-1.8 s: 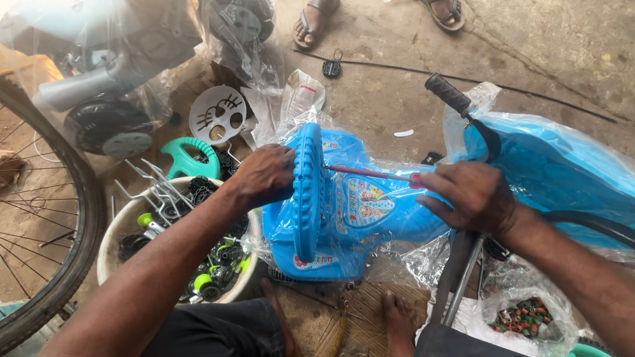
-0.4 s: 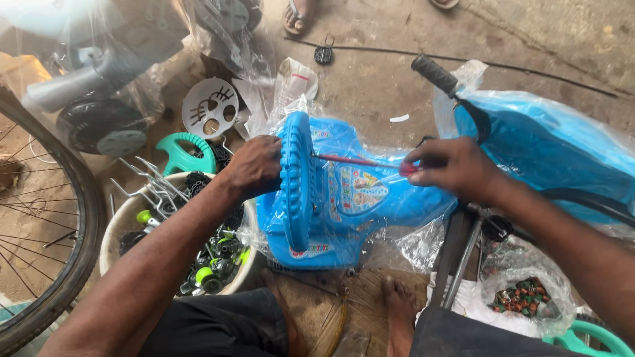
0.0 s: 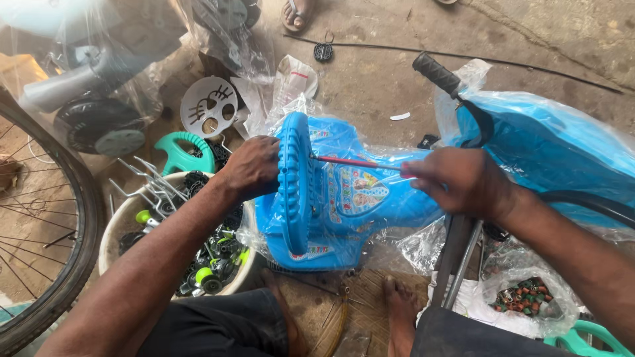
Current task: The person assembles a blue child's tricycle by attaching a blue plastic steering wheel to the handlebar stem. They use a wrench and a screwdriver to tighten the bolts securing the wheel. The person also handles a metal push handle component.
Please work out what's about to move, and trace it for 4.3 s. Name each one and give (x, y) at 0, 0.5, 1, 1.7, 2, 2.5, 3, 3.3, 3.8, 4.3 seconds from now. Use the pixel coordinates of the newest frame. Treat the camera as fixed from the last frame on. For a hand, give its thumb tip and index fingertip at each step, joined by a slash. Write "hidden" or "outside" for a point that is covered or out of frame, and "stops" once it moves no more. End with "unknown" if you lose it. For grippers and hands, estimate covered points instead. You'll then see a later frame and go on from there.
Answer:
red-handled screwdriver: (389, 168) (386, 174) (387, 171) (387, 171) (394, 189) (408, 209) (394, 230) (394, 230) (390, 224) (394, 234)
blue child's tricycle in plastic wrap: (402, 193) (400, 198) (400, 196) (399, 197) (405, 203) (405, 204) (403, 212) (402, 210) (403, 214) (407, 214)
left hand: (287, 169)/(281, 165) (286, 173)/(284, 163) (287, 169)/(284, 158) (285, 169)/(283, 158) (283, 166)/(280, 160) (306, 248)/(288, 197) (315, 239)/(298, 220) (316, 238)/(295, 222) (318, 240)/(303, 224) (282, 261)/(297, 234)
right hand: (419, 183)/(411, 171) (411, 179)/(407, 173) (411, 176)/(412, 170) (407, 181)/(403, 169) (416, 185)/(399, 184) (434, 234)/(434, 204) (416, 248)/(418, 229) (419, 248)/(420, 231) (413, 252)/(415, 231) (421, 254)/(417, 232)

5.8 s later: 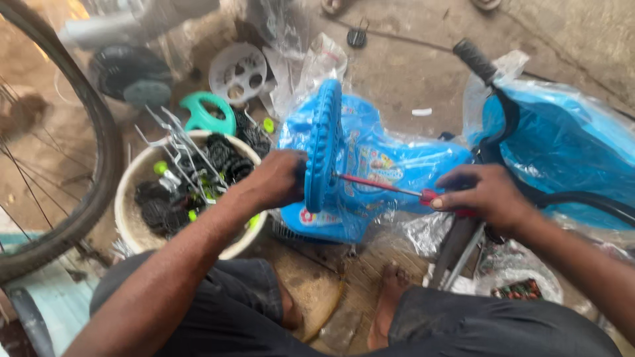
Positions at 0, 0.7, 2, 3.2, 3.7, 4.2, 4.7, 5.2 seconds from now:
left hand: (316, 189)/(313, 178) (319, 185)/(317, 172) (306, 176)/(309, 175) (302, 176)/(307, 173) (305, 174)/(308, 172) (305, 178)/(306, 175) (307, 182)/(306, 177) (308, 183)/(308, 177)
right hand: (437, 207)/(436, 193) (432, 198)/(429, 192) (439, 209)/(438, 191) (435, 215)/(435, 191) (430, 198)/(435, 190) (432, 219)/(429, 201) stops

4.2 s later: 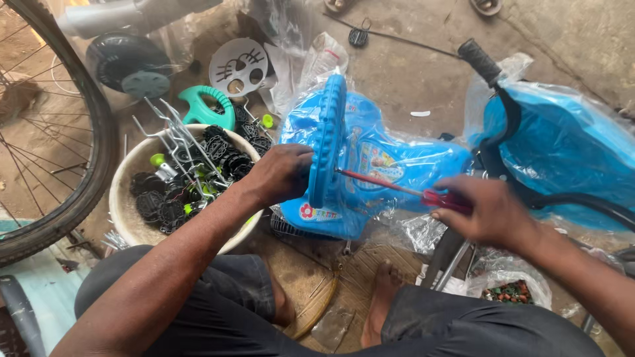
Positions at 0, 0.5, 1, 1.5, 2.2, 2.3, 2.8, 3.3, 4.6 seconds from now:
left hand: (310, 171)/(312, 168) (312, 175)/(312, 170) (313, 176)/(314, 170) (308, 172)/(312, 172) (323, 165)/(325, 158) (323, 165)/(327, 157) (323, 164)/(323, 158) (307, 197)/(322, 177) (313, 197)/(311, 168)
right hand: (434, 218)/(432, 199) (435, 214)/(439, 190) (431, 216)/(431, 190) (433, 206)/(430, 194) (431, 219)/(429, 192) (428, 212)/(425, 193) (431, 195)/(435, 178) (432, 207)/(429, 188) (434, 189)/(437, 177)

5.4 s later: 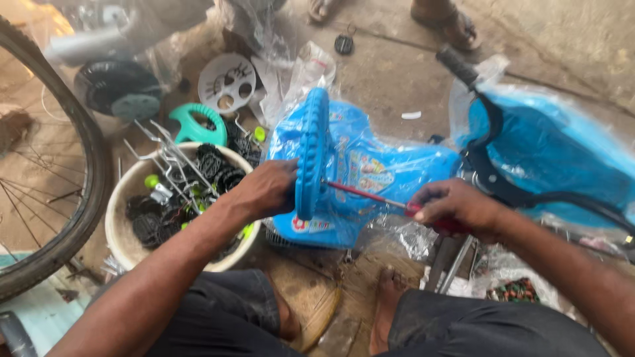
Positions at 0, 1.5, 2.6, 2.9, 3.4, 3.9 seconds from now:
red-handled screwdriver: (395, 204) (402, 200) (401, 207) (450, 210) (474, 88) (551, 106)
blue child's tricycle in plastic wrap: (409, 174) (415, 178) (417, 170) (414, 173) (403, 197) (395, 199)
left hand: (303, 192)/(314, 179) (303, 188)/(304, 180) (306, 172)/(298, 172) (297, 139)/(301, 136) (318, 134)/(310, 140) (315, 126)/(311, 136)
right hand: (423, 211)/(422, 191) (424, 207)/(426, 194) (429, 202)/(402, 197) (468, 216)/(445, 195) (463, 131)/(479, 119) (545, 133)/(557, 123)

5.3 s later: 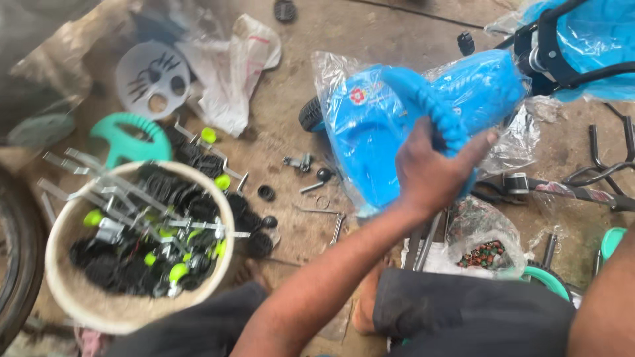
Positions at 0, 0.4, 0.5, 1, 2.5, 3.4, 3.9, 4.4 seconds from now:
red-handled screwdriver: hidden hidden outside outside outside (498, 85) (431, 83) (480, 79)
blue child's tricycle in plastic wrap: (466, 104) (460, 98) (462, 110) (449, 148) (426, 118) (425, 120) (416, 108) (422, 153)
left hand: (492, 131)/(446, 126) (488, 105)/(444, 100) (475, 102)/(433, 100) (387, 126)/(356, 132) (358, 203)/(338, 162) (373, 221)/(364, 208) (348, 218)/(349, 185) (367, 135)/(318, 105)

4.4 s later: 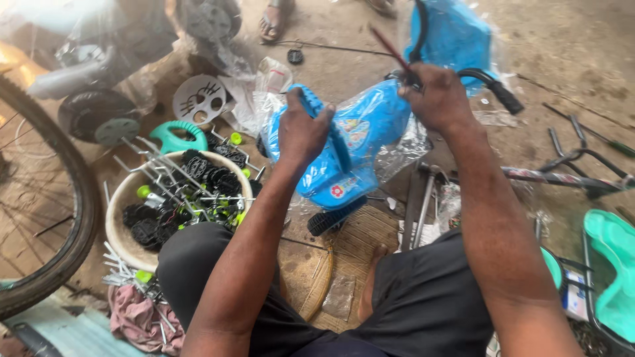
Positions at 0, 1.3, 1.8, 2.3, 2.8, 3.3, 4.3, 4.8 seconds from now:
red-handled screwdriver: (405, 67) (559, 52) (512, 93) (520, 89) (512, 91) (544, 73) (406, 84) (515, 62)
blue child's tricycle in plastic wrap: (372, 119) (382, 112) (382, 109) (383, 108) (386, 109) (394, 106) (425, 79) (461, 56)
left hand: (331, 103)/(299, 85) (313, 92)/(301, 87) (332, 99)/(331, 112) (345, 92)/(344, 101) (327, 98)/(327, 110) (348, 97)/(348, 108) (330, 82)/(331, 81) (340, 86)/(339, 86)
right hand: (402, 89)/(406, 74) (532, 70)/(538, 67) (494, 89)/(498, 88) (499, 87)/(504, 85) (494, 86)/(500, 87) (528, 74)/(541, 71) (397, 91)/(412, 81) (495, 70)/(504, 71)

